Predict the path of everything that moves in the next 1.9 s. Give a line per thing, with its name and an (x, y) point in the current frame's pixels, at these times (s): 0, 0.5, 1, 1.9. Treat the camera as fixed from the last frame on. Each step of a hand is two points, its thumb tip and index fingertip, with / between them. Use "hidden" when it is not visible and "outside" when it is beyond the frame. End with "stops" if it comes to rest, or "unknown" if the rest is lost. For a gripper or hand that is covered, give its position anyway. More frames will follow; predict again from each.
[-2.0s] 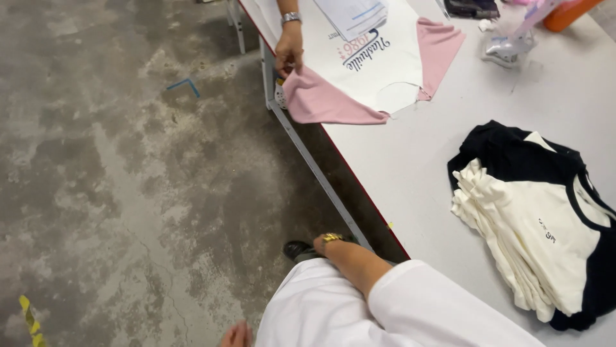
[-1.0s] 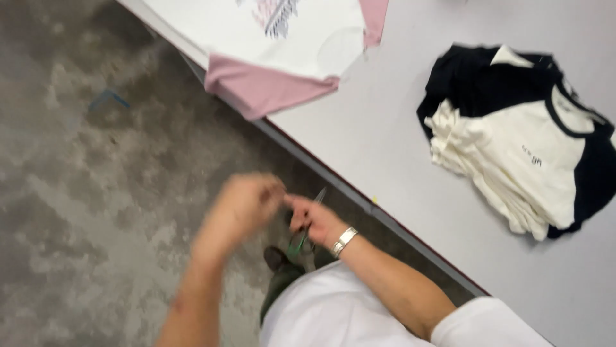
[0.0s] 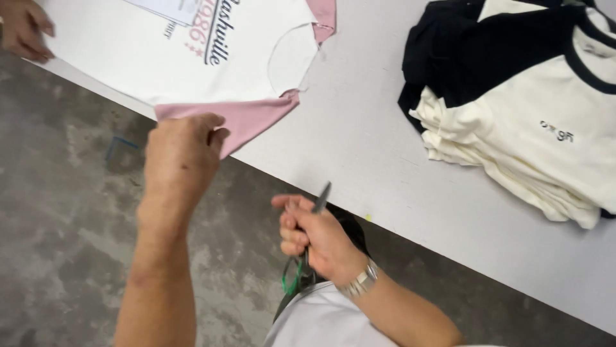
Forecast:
scissors with green-wrapped handle: (306, 246) (385, 265) (366, 145) (363, 160)
white Nashville T-shirt with pink sleeves: (197, 39) (197, 39) (197, 39) (204, 27)
left hand: (221, 132)/(220, 119) (226, 86)/(225, 85) (281, 227)/(266, 240) (279, 115)/(274, 90)
right hand: (287, 205)/(276, 204) (360, 237)/(356, 253) (344, 120)/(336, 124) (352, 147)/(355, 146)

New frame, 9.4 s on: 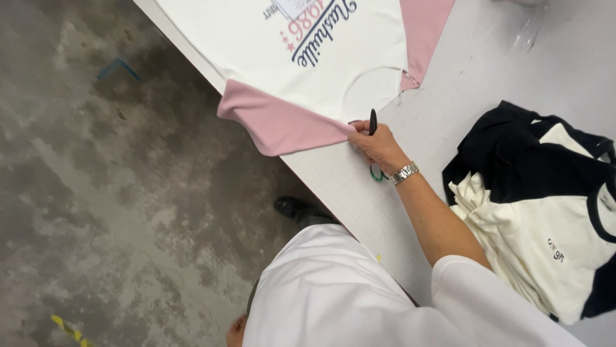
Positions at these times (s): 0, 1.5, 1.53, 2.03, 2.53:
scissors with green-wrapped handle: (374, 145) (376, 134) stops
white Nashville T-shirt with pink sleeves: (313, 31) (301, 48) stops
left hand: (242, 306)/(239, 304) (343, 125)/(350, 118) (343, 125)/(348, 121) (346, 121)/(345, 124) (347, 121)/(347, 123)

